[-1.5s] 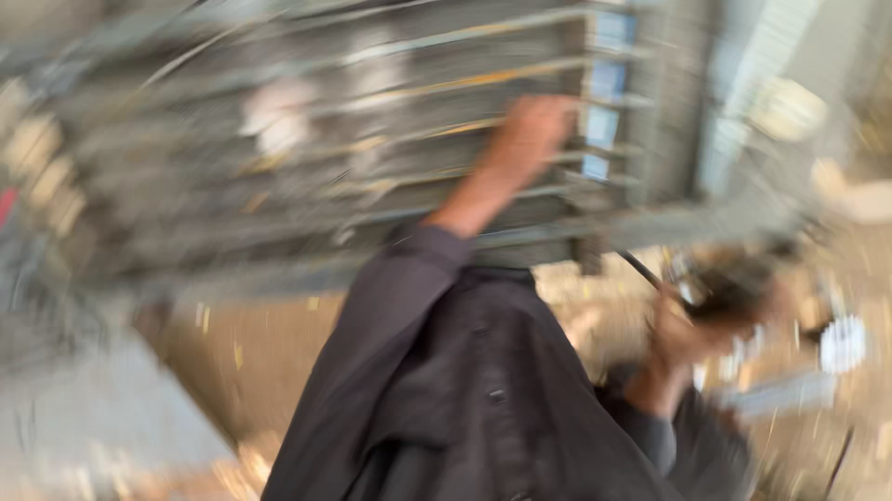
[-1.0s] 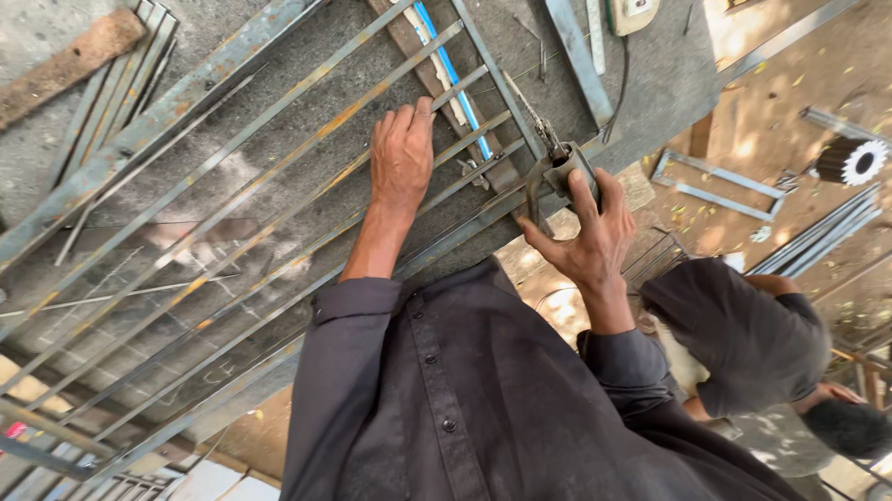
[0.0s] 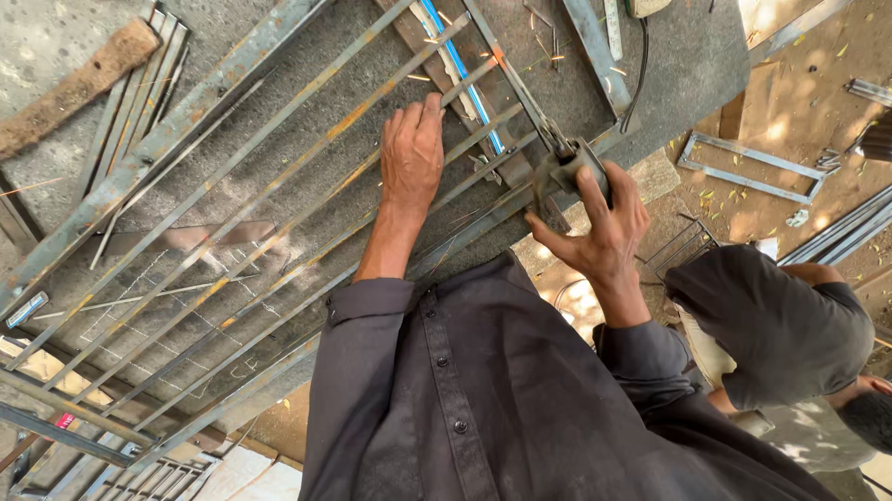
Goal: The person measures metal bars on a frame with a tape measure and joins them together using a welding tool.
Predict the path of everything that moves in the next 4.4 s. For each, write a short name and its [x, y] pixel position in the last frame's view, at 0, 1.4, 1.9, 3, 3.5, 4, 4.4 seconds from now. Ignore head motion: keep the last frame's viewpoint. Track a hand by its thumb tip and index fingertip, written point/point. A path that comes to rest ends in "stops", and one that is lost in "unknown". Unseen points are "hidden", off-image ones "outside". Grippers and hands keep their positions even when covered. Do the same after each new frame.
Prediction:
welding electrode holder: [569, 170] [563, 167] [566, 164] [570, 166] [570, 165] [568, 166] [790, 126]
right hand: [531, 218]/[583, 169] [529, 218]/[576, 167] [528, 220]/[575, 167] [526, 215]/[581, 165] [528, 216]/[578, 165] [526, 218]/[576, 168] [700, 142]/[810, 132]

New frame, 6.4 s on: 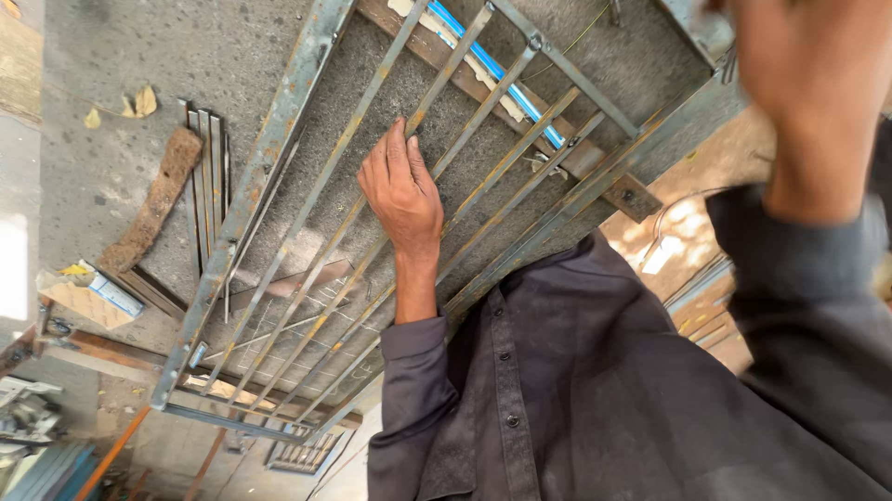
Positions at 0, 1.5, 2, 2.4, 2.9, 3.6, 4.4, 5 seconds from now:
tape measure: hidden [588, 143] [533, 131] [568, 126] [552, 112] stops
left hand: [416, 141]/[400, 118] [462, 162]/[427, 121] [552, 156]/[555, 149] [487, 142]/[468, 126] [404, 128]/[388, 109] [406, 130]/[392, 113] [409, 131]/[397, 116] [372, 137]/[333, 123]

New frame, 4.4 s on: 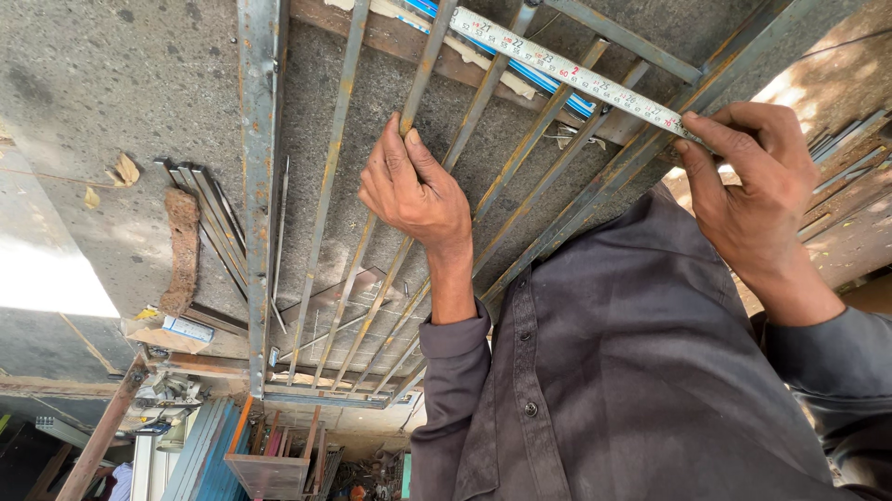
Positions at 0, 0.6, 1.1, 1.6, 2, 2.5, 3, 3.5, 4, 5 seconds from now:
tape measure: [613, 93] [607, 95] [588, 81] [590, 80] [589, 83] [564, 49] [556, 48] [564, 77] [606, 67] [567, 20]
left hand: [414, 134]/[396, 117] [370, 158]/[322, 152] [373, 159]/[353, 148] [372, 158]/[353, 146] [371, 157]/[352, 148] [367, 156]/[348, 145] [372, 157]/[353, 146] [374, 160]/[355, 149] [372, 166]/[334, 155] [372, 142]/[336, 128]
right hand: [685, 147]/[693, 127] [683, 157]/[695, 138] [673, 146]/[679, 123] [669, 143]/[675, 119] [673, 148]/[681, 128] [639, 107]/[640, 80] [632, 110]/[628, 77] [632, 135]/[637, 109] [667, 130]/[680, 103] [659, 127]/[657, 104]

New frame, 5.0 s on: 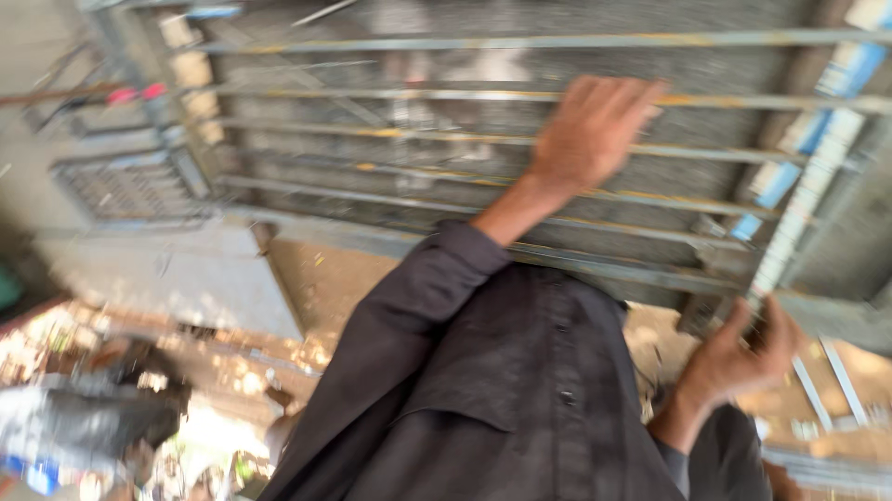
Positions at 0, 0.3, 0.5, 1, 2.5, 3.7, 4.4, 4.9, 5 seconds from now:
tape measure: [797, 216] [773, 219] [775, 242] [770, 250] [751, 260] outside stops
left hand: [646, 119]/[657, 82] [638, 118]/[648, 87] [646, 128]/[658, 101] [648, 129]/[663, 100] [647, 146]/[659, 123] [625, 122]/[641, 93] [624, 88]/[640, 55] [602, 100]/[619, 76] [605, 96]/[622, 73]
right hand: [742, 310]/[763, 300] [767, 299]/[795, 291] [772, 311]/[805, 303] [767, 315]/[803, 307] [762, 320]/[784, 314] outside [835, 239]/outside [885, 345]/outside [817, 316]/outside

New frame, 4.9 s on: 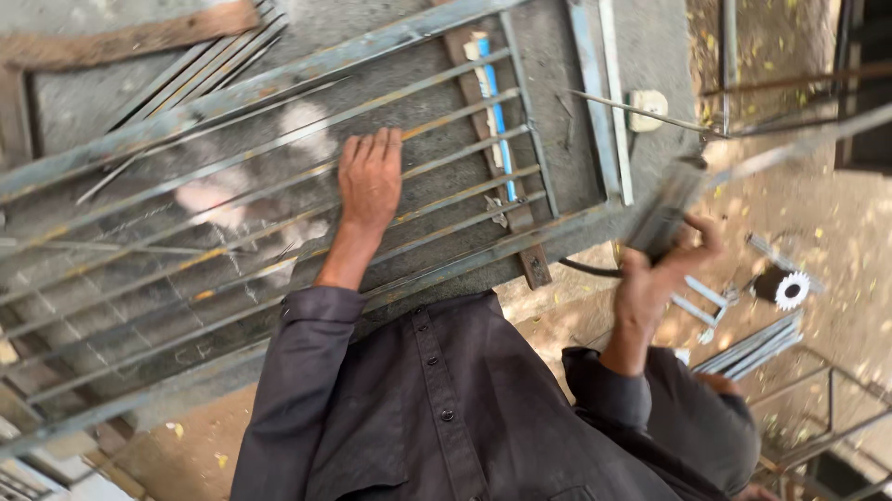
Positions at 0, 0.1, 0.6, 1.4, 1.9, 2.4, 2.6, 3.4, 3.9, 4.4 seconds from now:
welding electrode holder: [666, 212] [641, 208] [576, 178] [572, 177] [571, 176] [572, 177] [572, 176] [571, 179] [569, 177] [613, 196]
right hand: [634, 236]/[693, 223] [590, 235]/[666, 217] [534, 220]/[595, 173] [535, 217]/[593, 167] [535, 217]/[590, 164] [531, 215]/[590, 166] [532, 217]/[588, 166] [531, 218]/[588, 168] [528, 219]/[583, 168] [560, 229]/[635, 196]

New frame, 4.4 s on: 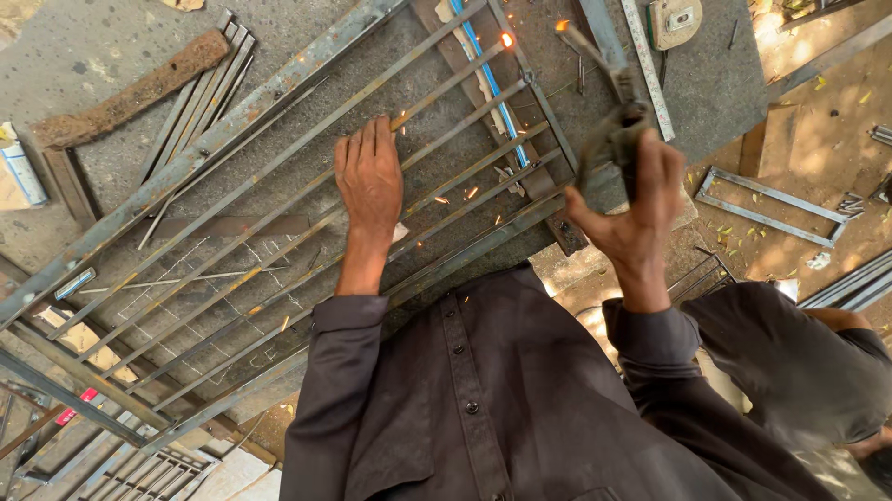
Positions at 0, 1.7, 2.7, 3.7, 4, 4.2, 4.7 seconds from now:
welding electrode holder: [623, 139] hidden [557, 96] [538, 88] stops
left hand: [388, 134]/[381, 115] [380, 103]/[369, 76] [334, 132]/[329, 105] stops

